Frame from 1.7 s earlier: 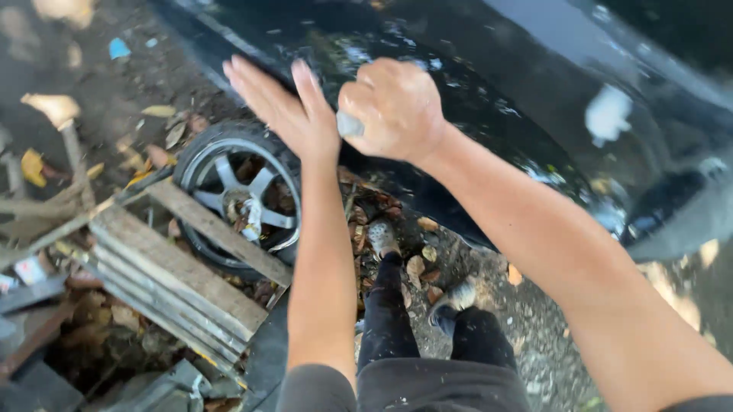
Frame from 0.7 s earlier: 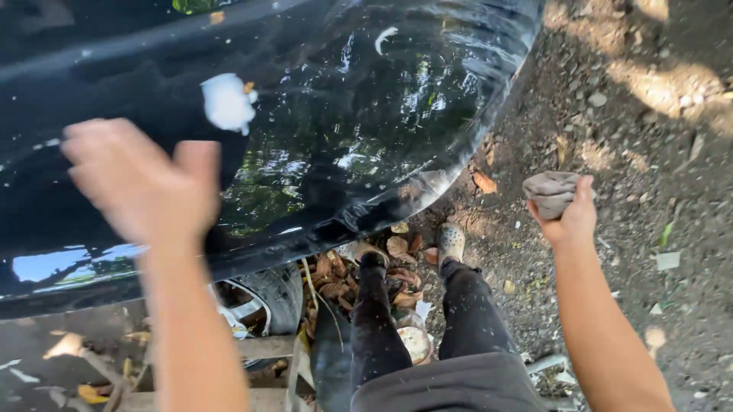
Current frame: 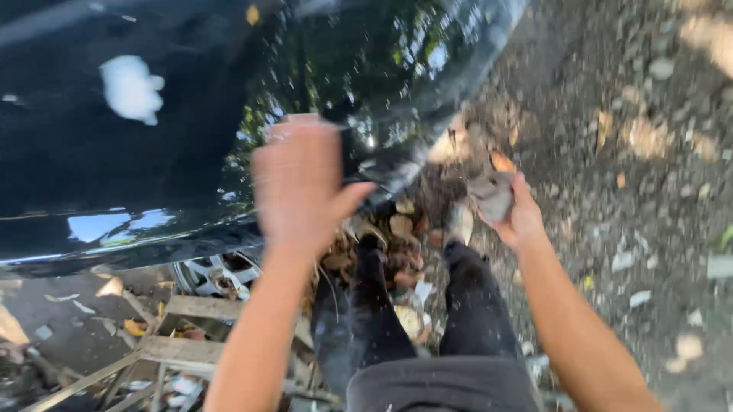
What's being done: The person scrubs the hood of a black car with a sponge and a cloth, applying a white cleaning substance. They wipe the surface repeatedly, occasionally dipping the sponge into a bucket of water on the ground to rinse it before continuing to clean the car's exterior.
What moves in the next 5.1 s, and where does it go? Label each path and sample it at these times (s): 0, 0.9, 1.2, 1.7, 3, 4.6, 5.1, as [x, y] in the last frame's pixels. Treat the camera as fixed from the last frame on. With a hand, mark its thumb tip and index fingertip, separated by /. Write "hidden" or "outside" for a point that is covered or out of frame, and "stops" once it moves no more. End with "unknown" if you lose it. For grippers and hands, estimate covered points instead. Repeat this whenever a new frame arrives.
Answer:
gray cloth rag: [493, 197] hidden hidden [464, 163] [335, 115] [551, 9] outside
left hand: [376, 199]/[314, 146] [228, 218]/[125, 156] [248, 190]/[181, 154] [396, 138]/[425, 132] [445, 97]/[469, 49] outside [101, 159]/[66, 192]
right hand: [518, 175]/[492, 171] [404, 155]/[398, 143] [420, 161]/[410, 149] [503, 162]/[475, 139] [307, 97]/[333, 78] outside outside

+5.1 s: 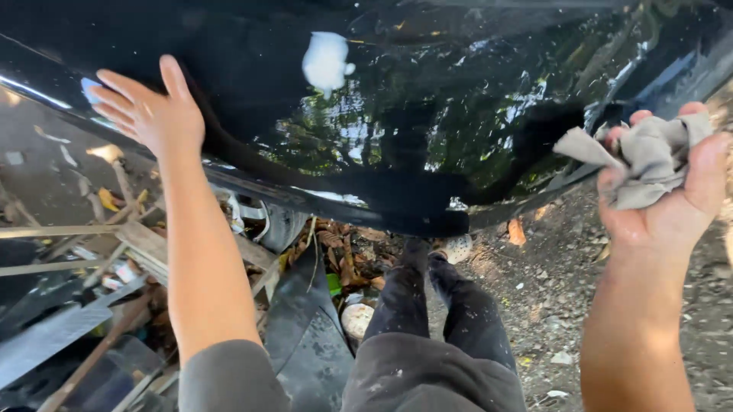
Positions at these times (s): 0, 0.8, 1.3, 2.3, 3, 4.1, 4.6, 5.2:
gray cloth rag: [649, 158] outside [624, 58] hidden outside [350, 274] [354, 251] [355, 248]
yellow-green sponge block with sandpaper: hidden hidden hidden hidden hidden [332, 204] [364, 174] [361, 180]
left hand: [172, 65]/[104, 71] [465, 23]/outside outside [508, 133]/[506, 97] [442, 166]/[429, 138] [346, 269]/[350, 264] [354, 248]/[355, 246] [355, 243]/[355, 242]
right hand: [721, 146]/[686, 137] outside [639, 37]/[664, 16] unknown

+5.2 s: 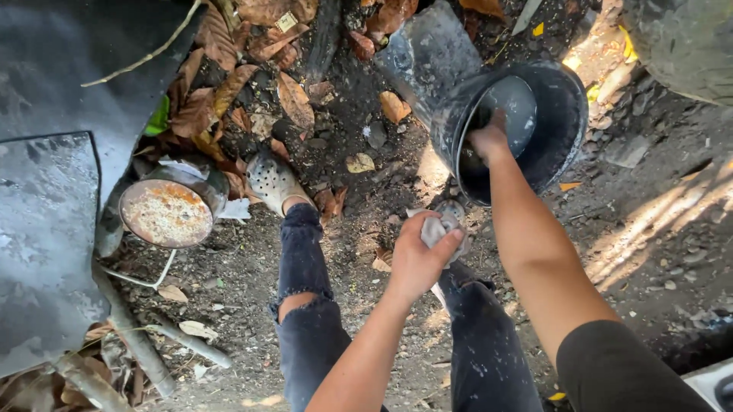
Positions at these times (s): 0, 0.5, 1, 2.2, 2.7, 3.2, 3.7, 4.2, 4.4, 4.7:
gray cloth rag: [438, 231] [454, 235] [432, 189] hidden hidden hidden hidden hidden hidden hidden
yellow-green sponge block with sandpaper: [500, 136] [529, 161] [490, 238] [360, 231] [322, 216] [313, 206] [328, 204] [353, 166] [296, 187] [319, 193]
left hand: [459, 237]/[438, 218] [463, 233]/[440, 210] [461, 235]/[449, 193] [402, 216]/[403, 194] [348, 182]/[353, 164] [349, 172]/[355, 153] [360, 164]/[367, 153] [384, 145]/[381, 148] [344, 168]/[357, 150] [347, 149]/[343, 156]
right hand: [467, 137]/[503, 106] [517, 159]/[532, 134] [485, 247]/[487, 202] [405, 239]/[409, 170] unknown

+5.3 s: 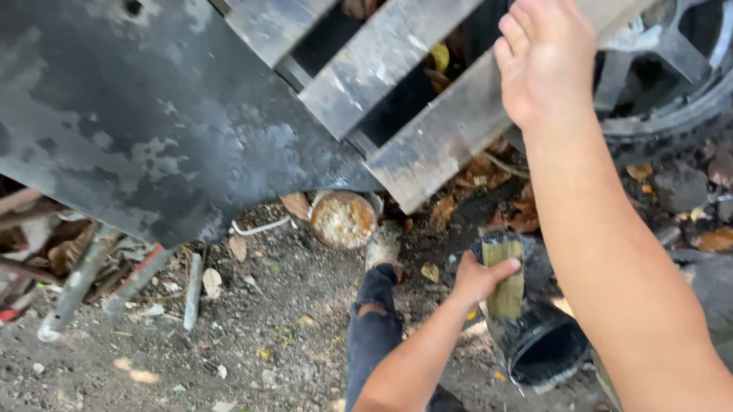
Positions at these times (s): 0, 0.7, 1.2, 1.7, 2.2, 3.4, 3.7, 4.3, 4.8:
gray cloth rag: hidden hidden hidden [411, 290] [416, 356] [466, 342] [473, 323] [493, 321] [510, 320]
yellow-green sponge block with sandpaper: [503, 276] [518, 271] [496, 319] [468, 329] [433, 241] stops
slatted wooden crate: [407, 63] [398, 75] [341, 204] stops
left hand: [515, 263]/[482, 256] [535, 263]/[500, 257] [507, 309]/[478, 276] [403, 279]/[409, 273] [436, 360]/[413, 313] [480, 346]/[470, 342] [476, 337]/[473, 308] [469, 297]/[470, 285] [555, 383]/[549, 378]
right hand: outside outside [559, 239]/[562, 213] [453, 289]/[457, 230] [452, 228]/[481, 196] [442, 290]/[429, 272] [461, 331]/[456, 314] [509, 364]/[505, 357] [502, 339]/[503, 324]

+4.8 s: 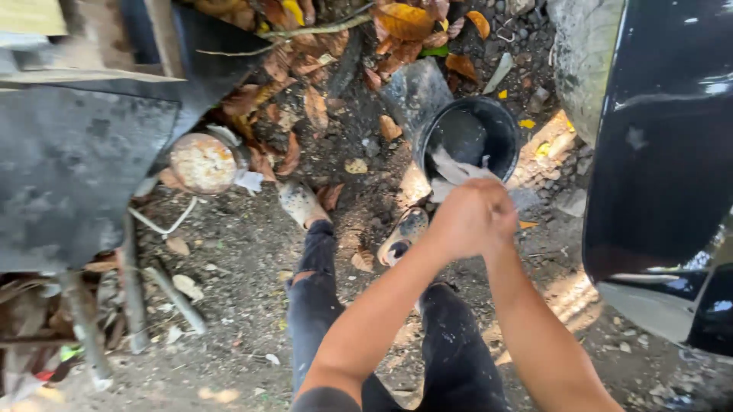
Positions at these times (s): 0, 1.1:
gray cloth rag: [460, 177] [414, 237]
left hand: [510, 220]/[502, 217] [409, 219]/[400, 219]
right hand: [478, 200]/[476, 184] [416, 178]/[367, 158]

